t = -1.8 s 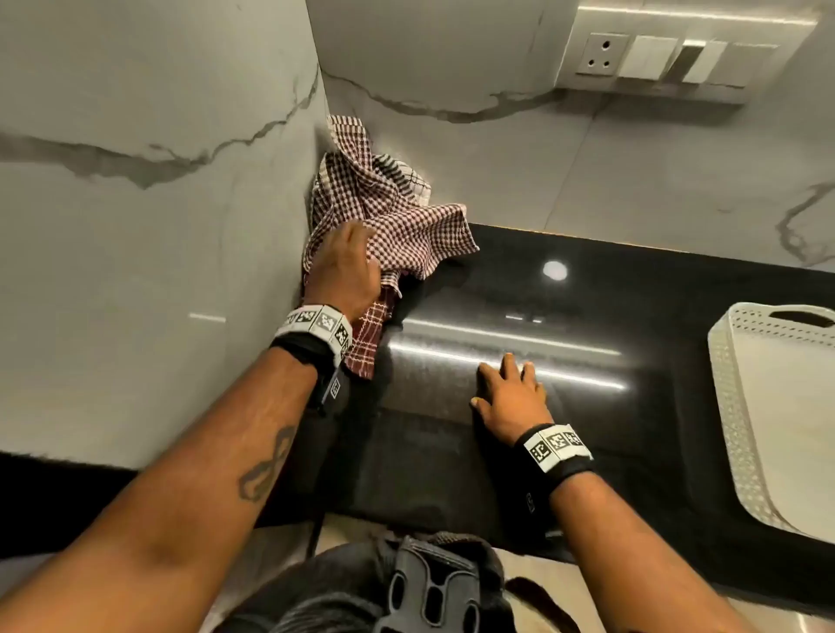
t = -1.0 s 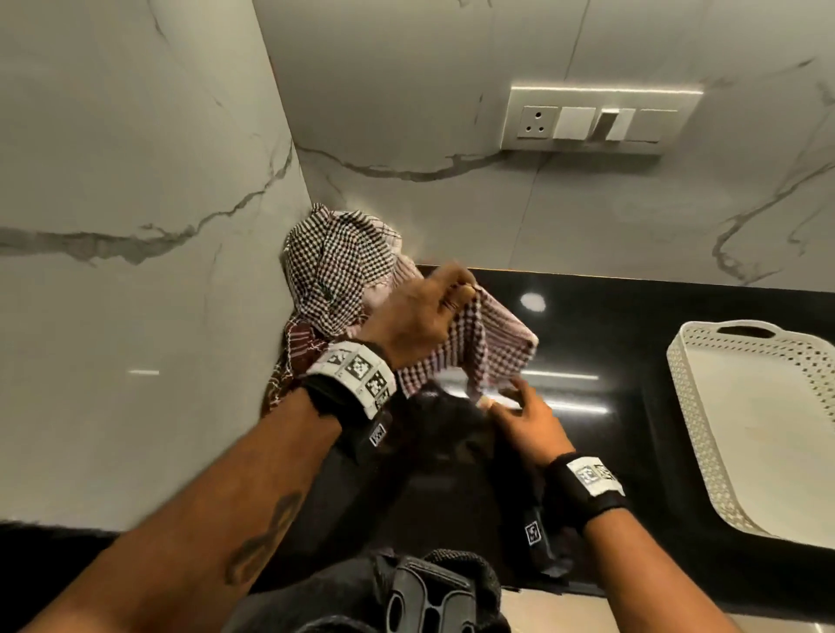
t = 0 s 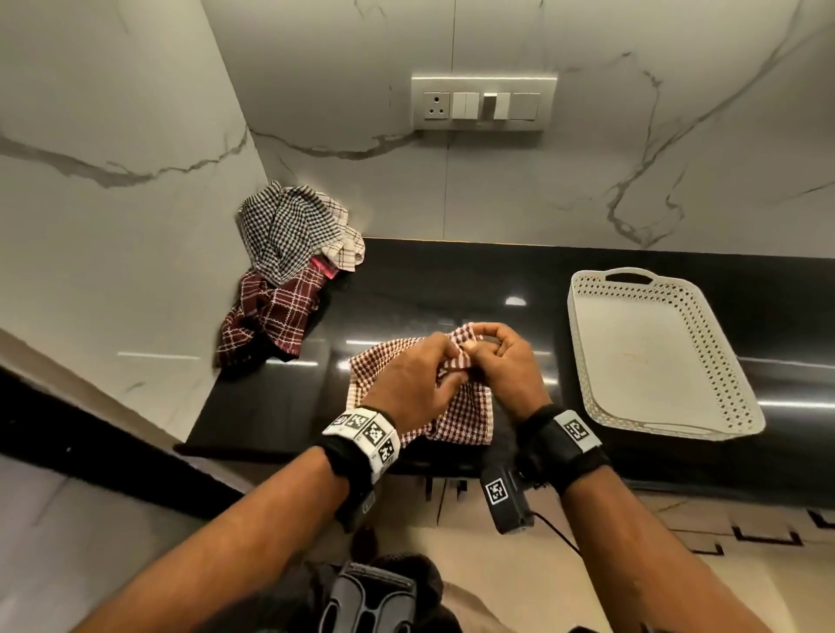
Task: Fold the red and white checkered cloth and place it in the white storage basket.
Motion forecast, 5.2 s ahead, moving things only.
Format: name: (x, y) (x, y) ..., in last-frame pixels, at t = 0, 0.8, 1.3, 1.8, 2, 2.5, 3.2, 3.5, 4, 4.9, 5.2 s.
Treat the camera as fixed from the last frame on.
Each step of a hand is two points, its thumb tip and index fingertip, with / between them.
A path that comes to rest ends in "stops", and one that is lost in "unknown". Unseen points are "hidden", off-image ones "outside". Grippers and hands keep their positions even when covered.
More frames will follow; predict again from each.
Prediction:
red and white checkered cloth: (437, 392) (416, 363) (424, 271) (426, 167) (419, 265) (421, 382) (425, 378) (424, 386) (415, 380) (423, 381) (425, 383)
left hand: (466, 379)/(458, 357) (349, 270)/(356, 267) (345, 159)/(349, 161) (308, 126)/(311, 119) (320, 285)/(329, 281) (328, 430)/(334, 430) (368, 315)/(368, 318) (370, 326)/(368, 327) (380, 324)/(381, 316) (400, 392)/(399, 359) (390, 403)/(387, 367)
right hand: (470, 345)/(469, 329) (453, 334)/(459, 350) (508, 174)/(499, 182) (534, 138)/(528, 135) (516, 290)/(506, 286) (510, 456)/(500, 455) (501, 329)/(497, 329) (503, 337)/(497, 338) (462, 339)/(463, 321) (426, 391)/(449, 363) (457, 403)/(479, 372)

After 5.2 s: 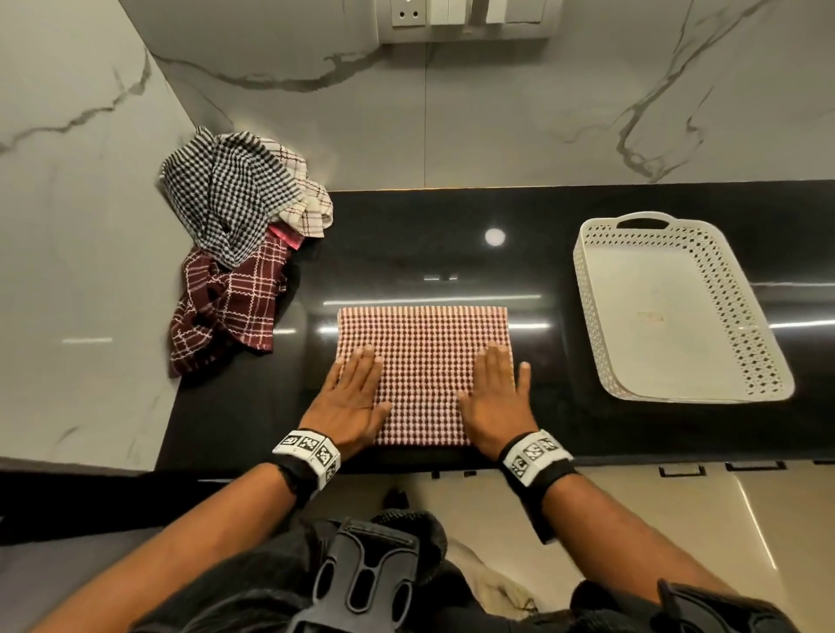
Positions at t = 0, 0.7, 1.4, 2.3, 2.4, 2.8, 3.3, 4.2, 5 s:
red and white checkered cloth: (424, 373) (423, 398) (421, 390) (420, 391) (419, 389) (418, 389) (415, 389) (429, 400) (425, 384)
left hand: (387, 402)/(377, 357) (352, 480)/(357, 415) (333, 385)/(325, 399) (348, 392)/(330, 377) (376, 398)/(365, 370) (366, 417)/(353, 374) (437, 452)/(444, 422) (394, 475)/(409, 450) (405, 406)/(390, 388)
right hand: (462, 393)/(483, 353) (486, 482)/(493, 408) (505, 377)/(505, 386) (483, 387)/(508, 353) (448, 396)/(457, 354) (457, 403)/(467, 360) (475, 400)/(479, 364) (473, 463)/(457, 448) (457, 411)/(470, 383)

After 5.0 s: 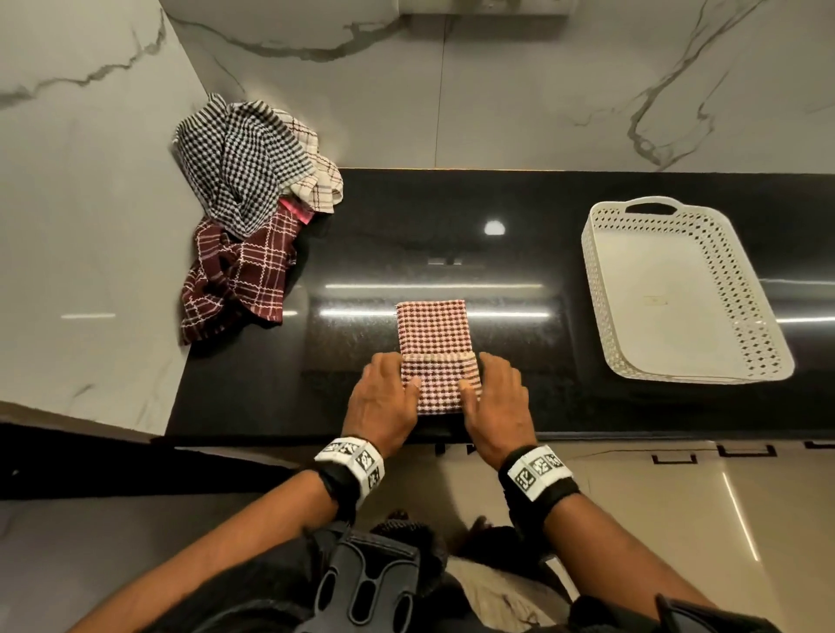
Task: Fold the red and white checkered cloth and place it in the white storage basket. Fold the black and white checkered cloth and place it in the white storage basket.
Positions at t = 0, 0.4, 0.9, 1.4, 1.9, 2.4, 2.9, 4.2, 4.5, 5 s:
red and white checkered cloth: (436, 356) (437, 355) (439, 389) (438, 365) (436, 370) (437, 373) (437, 389) (647, 336) stops
left hand: (416, 377)/(401, 360) (437, 420)/(428, 363) (407, 424)/(416, 398) (410, 360)/(398, 355) (433, 377)/(433, 340) (415, 365)/(404, 337) (427, 408)/(416, 362) (624, 310)/(615, 305) (623, 304)/(613, 294) (443, 238)/(444, 244)
right hand: (466, 383)/(479, 357) (438, 426)/(452, 360) (472, 433)/(457, 405) (460, 363)/(466, 360) (437, 378)/(443, 338) (462, 388)/(488, 360) (461, 380)/(471, 354) (671, 345)/(672, 346) (667, 350)/(674, 344) (478, 284)/(483, 272)

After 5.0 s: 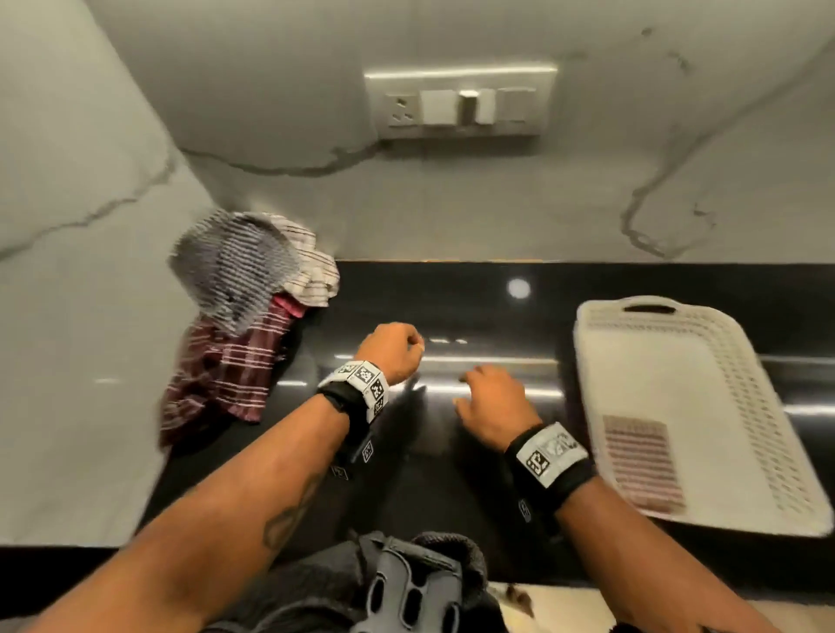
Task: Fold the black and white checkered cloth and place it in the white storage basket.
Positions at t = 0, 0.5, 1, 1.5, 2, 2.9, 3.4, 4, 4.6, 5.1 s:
black and white checkered cloth: (232, 268) (273, 269) (275, 267) (294, 293) (402, 368) (417, 368) (409, 189) (411, 422) (415, 452) (425, 429)
left hand: (420, 347)/(422, 351) (203, 237)/(204, 218) (212, 224)/(214, 216) (386, 379)/(394, 371) (426, 429)/(421, 421) (320, 348)/(323, 348) (206, 129)/(221, 121) (297, 558)/(305, 549) (303, 451)/(306, 456) (351, 355)/(350, 358)
right hand: (453, 398)/(462, 382) (350, 422)/(352, 376) (347, 423)/(349, 376) (396, 407)/(424, 340) (465, 451)/(470, 452) (513, 361)/(504, 365) (553, 108)/(548, 92) (511, 572)/(494, 559) (510, 458)/(504, 458) (495, 362)/(490, 364)

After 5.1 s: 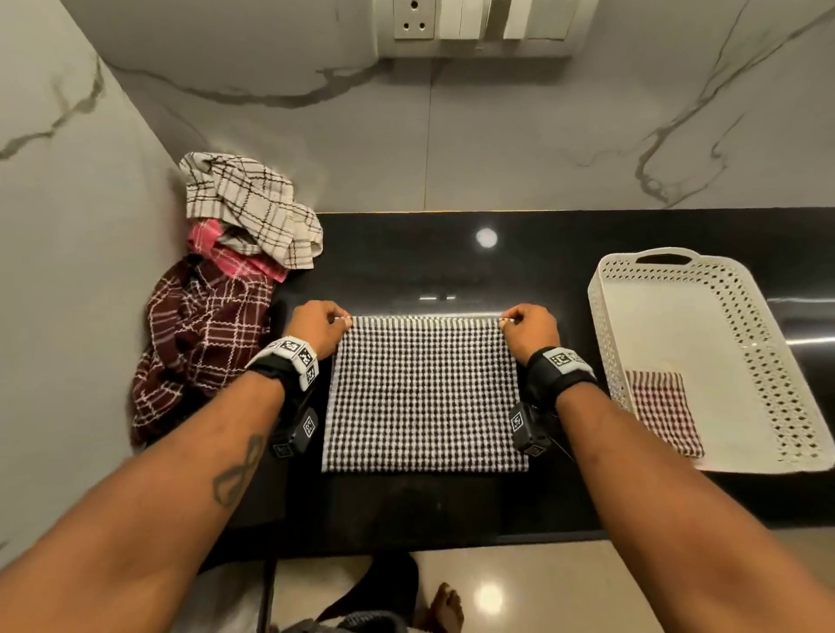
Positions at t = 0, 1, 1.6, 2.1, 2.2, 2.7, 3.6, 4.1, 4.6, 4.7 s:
black and white checkered cloth: (425, 393) (420, 389) (419, 393) (425, 397) (424, 398) (431, 455) (424, 435) stops
left hand: (348, 322)/(348, 326) (382, 370)/(368, 324) (381, 418)/(362, 367) (412, 452)/(399, 397) (395, 460)/(373, 403) (382, 564)/(348, 474) (331, 420)/(319, 432) (335, 415)/(319, 422) (423, 443)/(422, 402) (407, 448)/(399, 402)
right hand: (507, 321)/(502, 324) (449, 365)/(481, 325) (447, 413)/(475, 364) (425, 448)/(437, 399) (451, 451)/(469, 401) (492, 558)/(511, 462) (516, 411)/(518, 421) (518, 406)/(526, 410) (420, 444)/(420, 399) (423, 448)/(432, 397)

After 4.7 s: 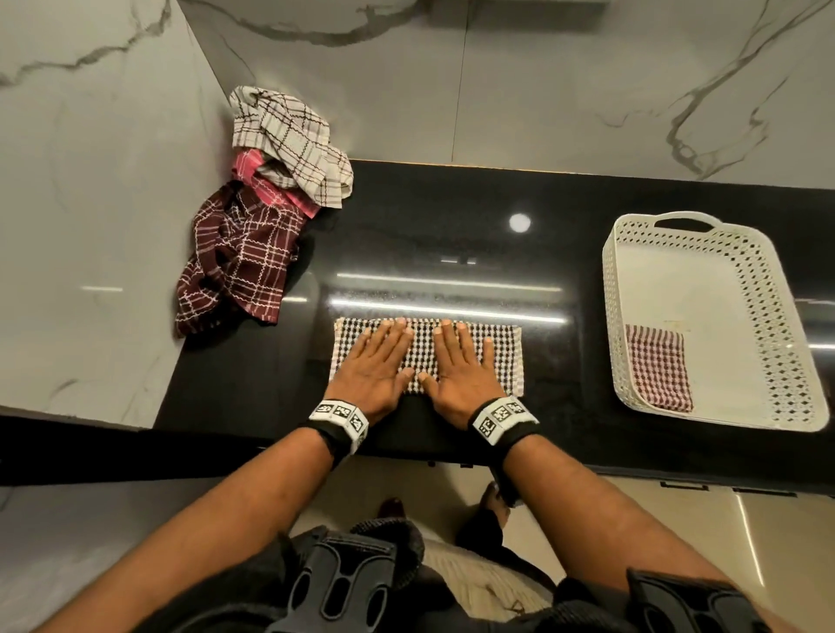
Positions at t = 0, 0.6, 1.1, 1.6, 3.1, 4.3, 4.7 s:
black and white checkered cloth: (427, 356) (428, 356) (426, 353) (422, 382) (418, 400) (420, 371) (421, 379)
left hand: (409, 369)/(406, 331) (388, 366)/(398, 327) (410, 362)/(415, 341) (380, 457)/(400, 417) (375, 463)/(403, 404) (412, 381)/(414, 338) (410, 383)/(403, 340)
right hand: (424, 371)/(437, 330) (466, 354)/(480, 317) (440, 428)/(448, 411) (455, 466)/(437, 427) (448, 470)/(437, 404) (414, 383)/(435, 341) (431, 378)/(461, 352)

